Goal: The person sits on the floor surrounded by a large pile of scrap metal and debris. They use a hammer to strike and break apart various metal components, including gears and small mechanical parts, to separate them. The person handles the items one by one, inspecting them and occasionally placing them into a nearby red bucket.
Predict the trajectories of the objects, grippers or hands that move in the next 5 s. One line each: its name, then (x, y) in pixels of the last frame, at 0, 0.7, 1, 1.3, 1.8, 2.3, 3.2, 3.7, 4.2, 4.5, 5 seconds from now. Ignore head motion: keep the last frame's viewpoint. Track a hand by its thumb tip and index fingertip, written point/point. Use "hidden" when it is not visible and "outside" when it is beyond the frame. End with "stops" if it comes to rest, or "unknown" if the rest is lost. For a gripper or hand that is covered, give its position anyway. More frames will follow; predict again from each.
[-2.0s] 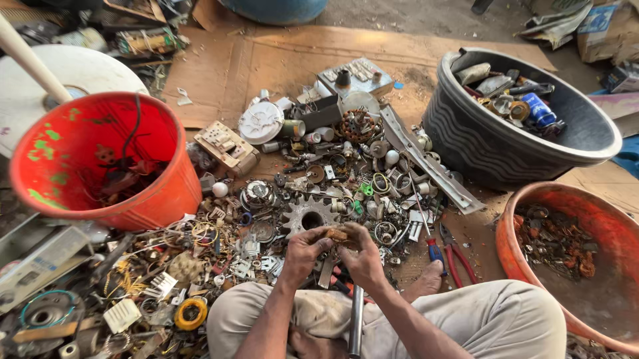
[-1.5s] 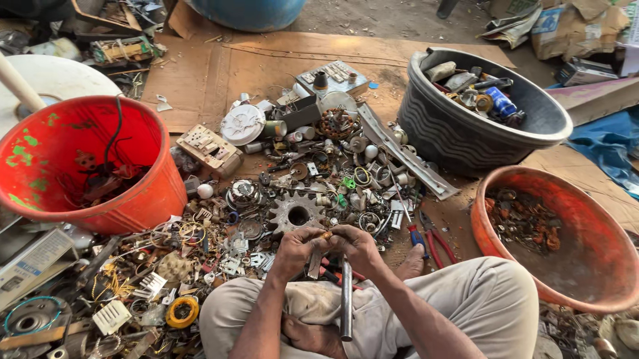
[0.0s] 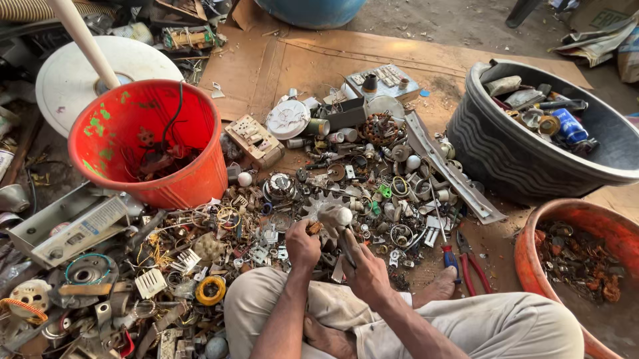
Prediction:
metal-handled hammer: (345, 237) (346, 240) (349, 235) (354, 241) (373, 259) (386, 287) (385, 287) (386, 284) (382, 272) (384, 272) (385, 283)
small copper-wound component: (315, 228) (315, 228) (316, 228) (313, 229) (310, 213) (332, 231) (339, 240) (344, 236) (345, 240) (344, 239) (344, 229)
orange tape strip: hidden hidden hidden hidden hidden hidden hidden (355, 236) (361, 230) (368, 233) (355, 226)
left hand: (311, 236)/(309, 223) (311, 238)/(312, 224) (310, 236)/(308, 219) (310, 239)/(314, 227) (307, 217)/(310, 205) (324, 227)/(338, 222) (337, 228)/(356, 237) (345, 241)/(357, 232) (343, 247)/(344, 225) (348, 248)/(355, 235) (345, 236)/(343, 223)
right hand: (344, 259)/(348, 228) (342, 259)/(343, 229) (345, 253)/(343, 225) (352, 260)/(356, 231) (366, 257)/(373, 233) (350, 242)/(350, 226) (361, 227)/(356, 229) (365, 225)/(358, 231) (379, 215)/(372, 220) (385, 220)/(377, 225) (371, 227)/(365, 231)

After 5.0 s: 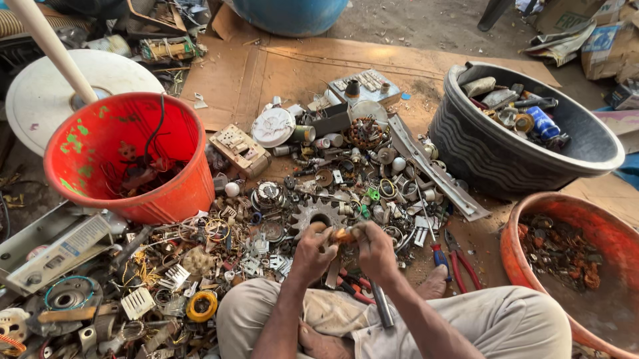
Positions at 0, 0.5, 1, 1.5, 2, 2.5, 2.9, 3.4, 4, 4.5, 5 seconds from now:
metal-handled hammer: (376, 289) (374, 279) (376, 293) (379, 291) (378, 296) (368, 279) stops
small copper-wound component: (332, 237) (329, 238) (334, 241) (337, 256) (315, 240) (295, 225) (305, 236) (305, 234) (301, 239) stops
orange tape strip: (343, 234) (347, 220) (355, 233) (359, 249) (357, 246) (354, 242) outside stops
flat metal chisel bar: (332, 273) (332, 273) (332, 273) (332, 273) (332, 273) (332, 273) (332, 273) (332, 273) (317, 267) (304, 261) (283, 227)
left hand: (334, 244)/(332, 231) (332, 235)/(338, 236) (337, 239)/(336, 231) (342, 256)/(344, 260) (327, 232)/(331, 239) (304, 230)/(300, 218) (306, 242)/(300, 229) (308, 248)/(305, 247) (334, 272)/(328, 273) (300, 259)/(303, 253) (290, 229)/(286, 226)
right hand: (359, 233)/(354, 238) (363, 236)/(363, 226) (348, 246)/(344, 242) (352, 249)/(358, 238) (341, 251)/(342, 228) (353, 252)/(358, 237) (358, 226)/(355, 218) (360, 276)/(371, 256) (357, 275)/(368, 255) stops

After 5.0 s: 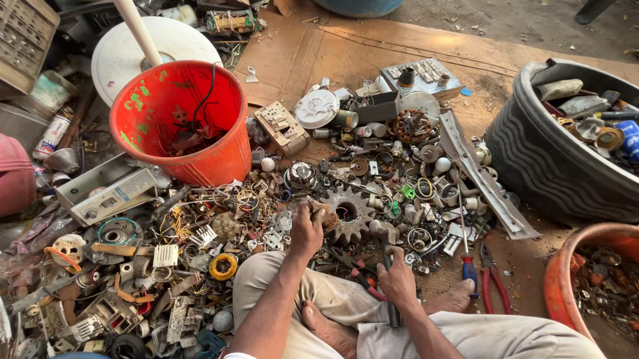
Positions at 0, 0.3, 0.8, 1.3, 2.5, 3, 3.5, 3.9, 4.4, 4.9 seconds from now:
metal-handled hammer: (389, 269) (388, 270) (388, 270) (388, 267) (351, 227) (357, 229) (353, 230) (357, 232) (351, 226) (354, 224)
left hand: (319, 209)/(316, 206) (324, 212)/(319, 207) (323, 211)/(320, 207) (324, 213)/(320, 212) (324, 218)/(325, 205) stops
right hand: (381, 265)/(392, 250) (381, 265)/(392, 250) (380, 264)/(394, 251) (379, 262)/(380, 270) (357, 251)/(365, 219) (363, 253)/(368, 222) (360, 251)/(364, 223) (359, 256)/(365, 225) (361, 248)/(364, 218) (365, 245)/(366, 221)

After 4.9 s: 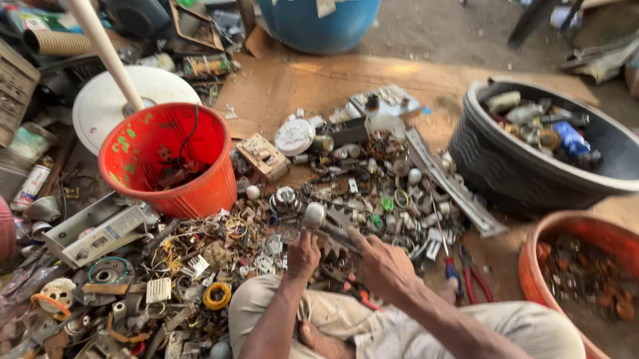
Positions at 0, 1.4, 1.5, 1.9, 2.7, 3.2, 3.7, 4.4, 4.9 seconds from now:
metal-handled hammer: (340, 233) (343, 230) (342, 229) (340, 230) (380, 209) (379, 224) (417, 216) (348, 233) (346, 239)
left hand: (315, 235)/(310, 223) (319, 231)/(317, 227) (318, 232)/(315, 221) (320, 232)/(318, 223) (320, 232)/(317, 228) (313, 231)/(317, 225) (323, 230)/(320, 228) stops
right hand: (353, 252)/(352, 229) (347, 250)/(355, 238) (347, 247)/(357, 233) (349, 249)/(360, 243) (372, 243)/(372, 239) (365, 248)/(365, 238) (388, 246)/(385, 245) (352, 252)/(360, 247) (361, 260)/(368, 256)

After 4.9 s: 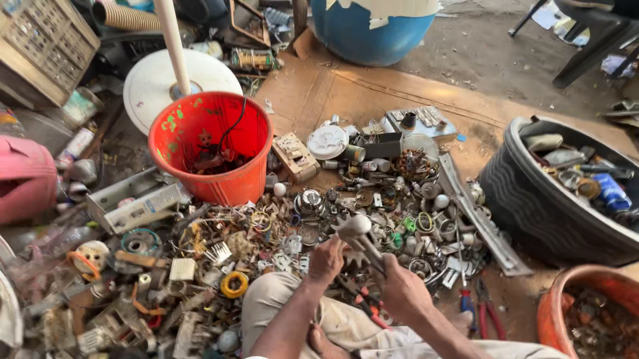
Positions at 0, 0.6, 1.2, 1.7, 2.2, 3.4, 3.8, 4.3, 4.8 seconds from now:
metal-handled hammer: (368, 249) (369, 247) (371, 249) (372, 249) (380, 315) (380, 302) (378, 317) (381, 312) (381, 312)
small copper-wound component: hidden hidden hidden hidden (332, 237) (335, 274) (355, 271) (336, 238) (345, 242)
flat metal chisel bar: hidden hidden hidden hidden (312, 230) (319, 252) (329, 246) (318, 226) (334, 233)
left hand: (342, 242)/(342, 234) (341, 241)/(340, 239) (341, 239)/(344, 232) (339, 238)/(338, 237) (317, 229)/(320, 228) (306, 234)/(315, 242) (322, 232)/(329, 226) (327, 228)/(329, 219) (344, 234)/(348, 229)
right hand: (381, 273)/(388, 270) (374, 264)/(382, 263) (374, 269)/(383, 261) (375, 275)/(384, 268) (375, 316)/(370, 317) (340, 267)/(334, 272) (352, 284)/(352, 265) (346, 253)/(342, 239) (344, 254)/(348, 235)

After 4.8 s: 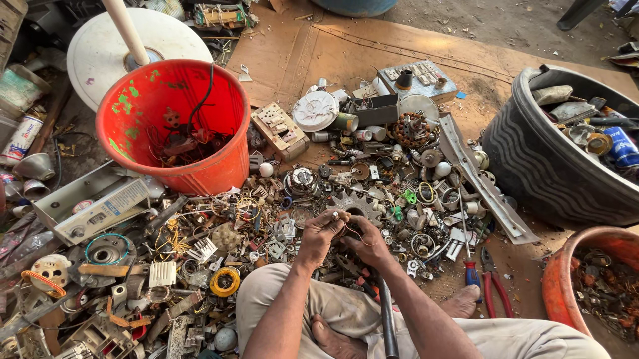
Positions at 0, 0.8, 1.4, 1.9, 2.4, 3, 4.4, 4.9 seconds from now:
metal-handled hammer: (384, 299) (385, 297) (402, 260) (415, 251) (384, 244) (389, 300) (396, 332) (381, 303)
small copper-wound component: (343, 228) (352, 239) (349, 235) (349, 228) (345, 236) (340, 237) (370, 276) (335, 236)
flat metal chisel bar: (330, 221) (350, 233) (347, 229) (346, 226) (341, 234) (326, 232) (346, 259) (308, 248)
left hand: (342, 221)/(346, 216) (357, 235)/(355, 227) (350, 233)/(345, 224) (349, 225)/(344, 217) (345, 230)/(340, 226) (322, 222)/(326, 221) (349, 265)/(357, 265) (301, 235)/(305, 231)
right hand: (342, 240)/(346, 220) (385, 260)/(398, 252) (391, 286)/(396, 271) (405, 274)/(423, 236) (383, 273)/(395, 241) (374, 284)/(386, 262) (382, 268)/(366, 265) (345, 238)/(344, 224)

